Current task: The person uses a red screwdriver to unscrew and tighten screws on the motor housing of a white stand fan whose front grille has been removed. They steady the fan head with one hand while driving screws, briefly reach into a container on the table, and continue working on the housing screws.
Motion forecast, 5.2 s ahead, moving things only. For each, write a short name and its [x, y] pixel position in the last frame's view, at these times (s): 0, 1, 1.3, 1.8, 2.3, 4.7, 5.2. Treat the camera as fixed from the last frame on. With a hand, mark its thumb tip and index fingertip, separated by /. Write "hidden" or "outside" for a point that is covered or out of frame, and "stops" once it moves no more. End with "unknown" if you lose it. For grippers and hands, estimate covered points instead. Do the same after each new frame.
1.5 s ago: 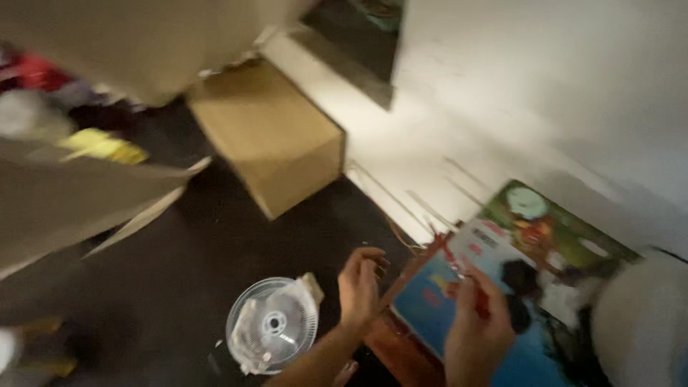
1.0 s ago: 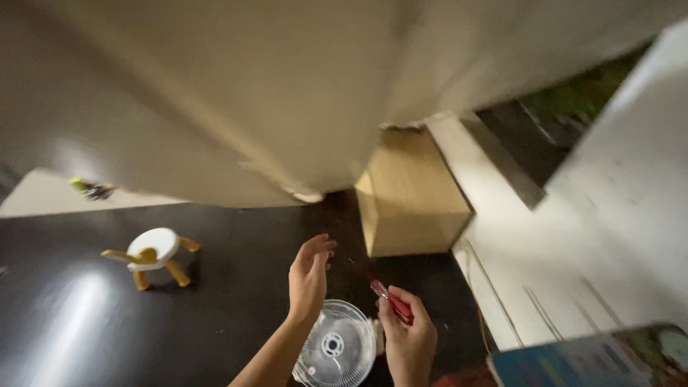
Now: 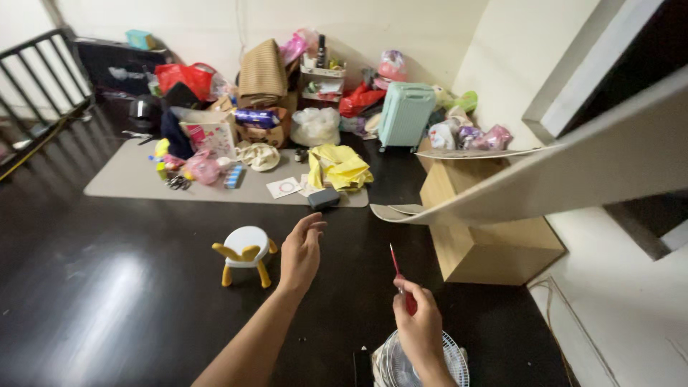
red screwdriver: [401, 282] [368, 192] [365, 182] [364, 192] [361, 204] hidden [392, 386]
left hand: [313, 227]/[318, 215] [332, 159]/[335, 154] [344, 154]/[343, 154] [349, 175]/[347, 177] [355, 193]/[354, 196] [469, 141]/[479, 150] [493, 218]/[513, 236]
right hand: [398, 294]/[396, 281] [363, 197]/[367, 191] [361, 186]/[365, 182] [360, 194]/[361, 193] [359, 204]/[362, 202] unknown

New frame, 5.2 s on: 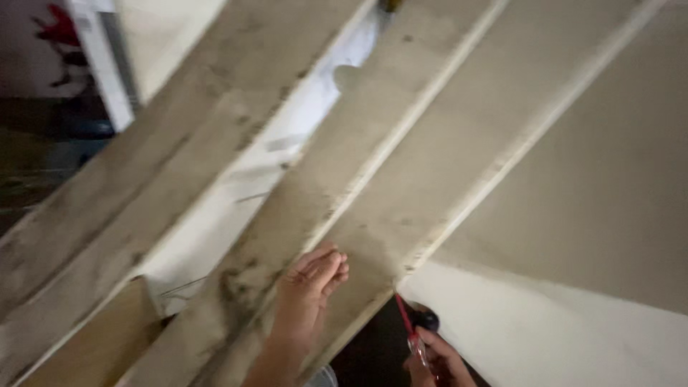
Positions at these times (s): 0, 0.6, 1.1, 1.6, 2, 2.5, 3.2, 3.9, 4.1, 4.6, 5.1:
red screwdriver: [414, 339] [509, 331] [513, 264] [487, 215] [444, 208] [390, 191] [361, 135] [358, 129] [358, 126] stops
left hand: [331, 259]/[335, 248] [472, 249]/[478, 247] [476, 218]/[485, 220] [449, 191]/[451, 199] [416, 178]/[420, 186] [382, 151]/[383, 152] [348, 113]/[347, 114] [342, 113]/[341, 112] [342, 111]/[343, 110] [347, 112]/[344, 108] [352, 114]/[346, 108]
right hand: [414, 346]/[417, 318] [514, 350]/[520, 331] [514, 274]/[518, 257] [495, 226]/[484, 208] [451, 217]/[442, 200] [396, 190]/[392, 183] [368, 149]/[367, 140] [360, 140]/[364, 132] [360, 138]/[364, 129] stops

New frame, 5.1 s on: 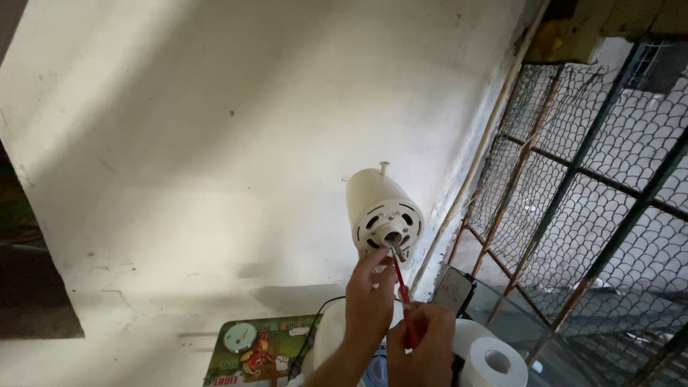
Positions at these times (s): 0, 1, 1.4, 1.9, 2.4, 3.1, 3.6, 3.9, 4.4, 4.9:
left hand: [390, 269]/[387, 249] [385, 252]/[382, 213] [383, 250]/[388, 209] [381, 245]/[385, 207] stops
right hand: [402, 324]/[415, 310] [405, 316]/[424, 304] [409, 311]/[421, 294] [407, 305]/[412, 296] [400, 304]/[406, 294] [401, 310]/[413, 299] [398, 308]/[418, 301] [400, 307]/[420, 302] [404, 303]/[422, 299] [397, 303]/[407, 296]

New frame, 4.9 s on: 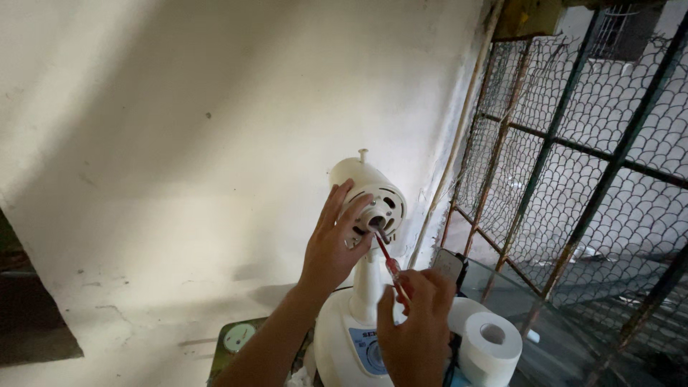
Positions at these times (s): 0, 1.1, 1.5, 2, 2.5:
red screwdriver: [391, 266] [392, 267] [388, 253] [389, 244] [385, 246]
small metal screw: [375, 233] [376, 232] [375, 223] stops
left hand: [371, 236]/[368, 195] [372, 237]/[369, 194] [372, 226]/[368, 183] [371, 216]/[368, 172] [373, 222]/[368, 180]
right hand: [391, 287]/[399, 278] [390, 287]/[409, 276] [387, 273]/[396, 261] [385, 266]/[393, 245] [383, 264]/[389, 248]

